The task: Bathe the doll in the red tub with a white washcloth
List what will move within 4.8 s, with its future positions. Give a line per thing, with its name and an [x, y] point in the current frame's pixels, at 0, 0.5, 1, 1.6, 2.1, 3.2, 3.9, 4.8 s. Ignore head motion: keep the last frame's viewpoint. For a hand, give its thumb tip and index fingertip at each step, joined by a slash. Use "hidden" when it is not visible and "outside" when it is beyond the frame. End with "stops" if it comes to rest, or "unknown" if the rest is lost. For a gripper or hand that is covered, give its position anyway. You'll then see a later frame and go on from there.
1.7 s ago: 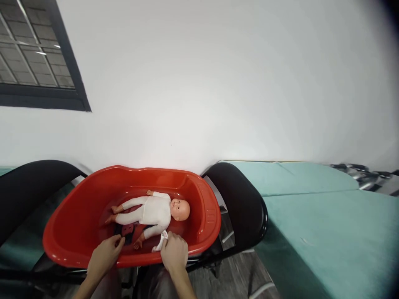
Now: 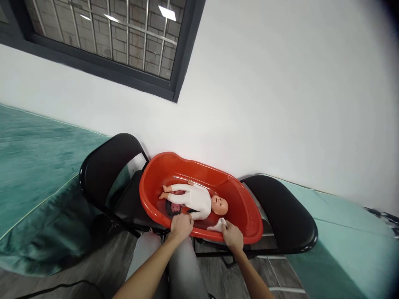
right hand: [223, 222]/[221, 225] [224, 223]/[222, 225] [224, 224]/[223, 226] [226, 226]/[223, 228] [225, 227]/[222, 227] [227, 228]/[225, 230] [227, 225]/[224, 227] [227, 229]/[224, 230]

